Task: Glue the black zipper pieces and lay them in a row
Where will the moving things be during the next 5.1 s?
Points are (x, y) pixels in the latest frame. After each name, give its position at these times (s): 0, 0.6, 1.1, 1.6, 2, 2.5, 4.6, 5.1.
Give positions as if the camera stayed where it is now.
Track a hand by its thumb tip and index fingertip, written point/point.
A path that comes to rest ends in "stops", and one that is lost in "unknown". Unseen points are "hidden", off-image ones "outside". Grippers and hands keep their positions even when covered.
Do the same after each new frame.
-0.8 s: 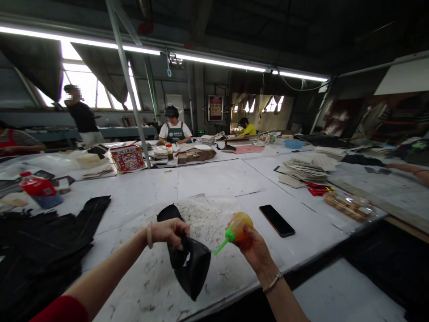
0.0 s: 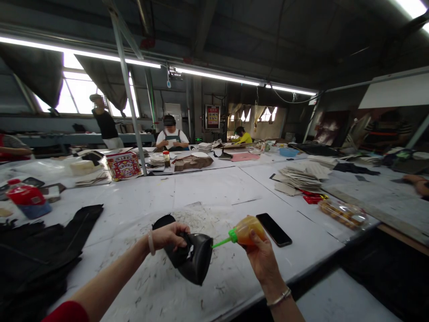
orange glue bottle with green nozzle: (247, 232) (249, 236) (248, 239) (261, 223) (261, 225) (258, 225) hidden (236, 247)
stack of black zipper pieces: (184, 250) (187, 243) (187, 234) (185, 242) (189, 243) (192, 246) outside outside
left hand: (186, 247)/(187, 241) (189, 240)/(190, 235) (194, 224)/(190, 224) (199, 221)/(190, 226) (201, 220)/(192, 226) (203, 220)/(194, 225) unknown
right hand: (251, 229)/(250, 218) (251, 236)/(254, 218) (256, 235)/(249, 226) (268, 220)/(265, 216) (266, 221)/(266, 216) (260, 223)/(266, 214) unknown

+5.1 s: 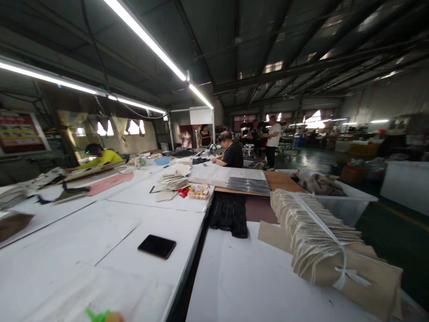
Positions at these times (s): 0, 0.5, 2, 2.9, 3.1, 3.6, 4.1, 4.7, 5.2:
orange glue bottle with green nozzle: (107, 318) (107, 318) (107, 318) (107, 318) (107, 318) outside (145, 270) outside outside

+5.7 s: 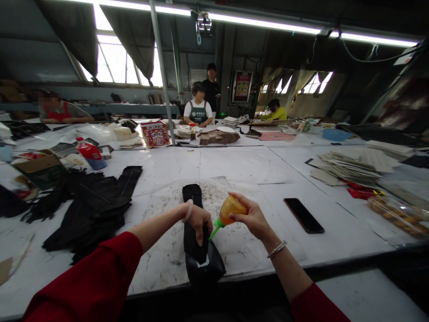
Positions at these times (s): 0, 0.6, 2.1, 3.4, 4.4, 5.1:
orange glue bottle with green nozzle: (231, 210) (236, 214) (263, 215) (275, 219) (307, 209) (302, 209)
stack of black zipper pieces: (199, 234) (198, 234) (206, 222) (215, 206) (228, 202) (227, 205)
left hand: (200, 250)/(207, 244) (196, 248)/(204, 239) (204, 223)/(203, 215) (217, 204)/(218, 202) (245, 183)/(233, 186) (246, 183)/(233, 186)
right hand: (229, 217)/(229, 194) (235, 218)/(232, 197) (269, 212)/(262, 205) (281, 217)/(278, 205) (319, 208)/(309, 202) (309, 208)/(308, 202)

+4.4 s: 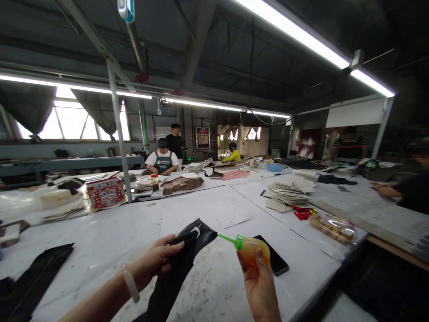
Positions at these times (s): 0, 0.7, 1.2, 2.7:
orange glue bottle with green nozzle: (253, 251) (251, 253) (249, 252) (231, 294)
stack of black zipper pieces: (174, 272) (176, 275) (176, 284) (174, 298)
left hand: (189, 242)/(183, 246) (192, 241)/(185, 245) (196, 241)/(192, 243) (170, 314)/(165, 297)
right hand: (259, 248)/(256, 242) (253, 250)/(255, 242) (249, 250)/(259, 236) (227, 288)/(224, 281)

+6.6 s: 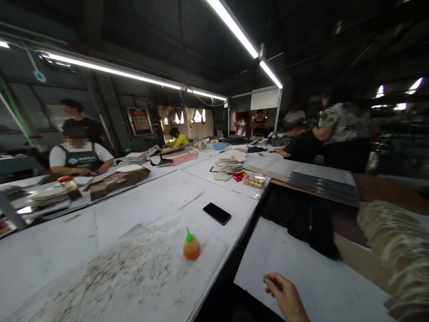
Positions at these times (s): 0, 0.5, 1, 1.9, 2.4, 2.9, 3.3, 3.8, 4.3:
stack of black zipper pieces: hidden hidden (138, 293) (147, 290) (155, 281) (145, 299) (145, 302) (150, 301) (149, 303)
right hand: (264, 277)/(262, 281) outside/(160, 308) outside (173, 285)/(178, 292) (183, 283)/(190, 264) (163, 311)/(161, 321) (156, 314)/(157, 284) (162, 306)/(166, 295) (187, 256)/(190, 240)

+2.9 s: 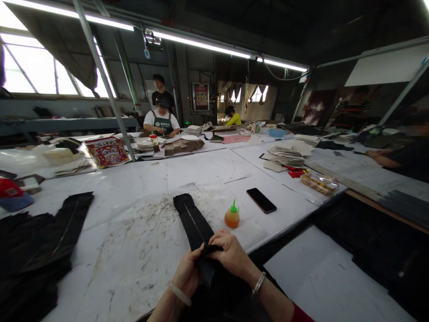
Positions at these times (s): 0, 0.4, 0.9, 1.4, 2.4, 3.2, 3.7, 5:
orange glue bottle with green nozzle: (232, 217) (232, 217) (232, 217) (231, 216) (230, 214) (214, 207) (217, 209) (239, 206)
stack of black zipper pieces: (198, 234) (197, 237) (198, 238) (197, 239) (190, 243) (190, 241) (189, 239) (192, 227)
left hand: (207, 245)/(207, 244) (207, 251)/(208, 248) (208, 262)/(213, 236) (206, 259)/(211, 239) (191, 252)/(198, 245) (191, 251)/(197, 244) (189, 249)/(193, 241) (184, 226)/(184, 218)
right hand: (209, 250)/(208, 255) (203, 248)/(204, 230) (206, 246)/(209, 241) (228, 223)/(232, 212) (230, 214)/(231, 199) (212, 209)/(212, 193) (216, 209)/(215, 195) (243, 200)/(237, 196)

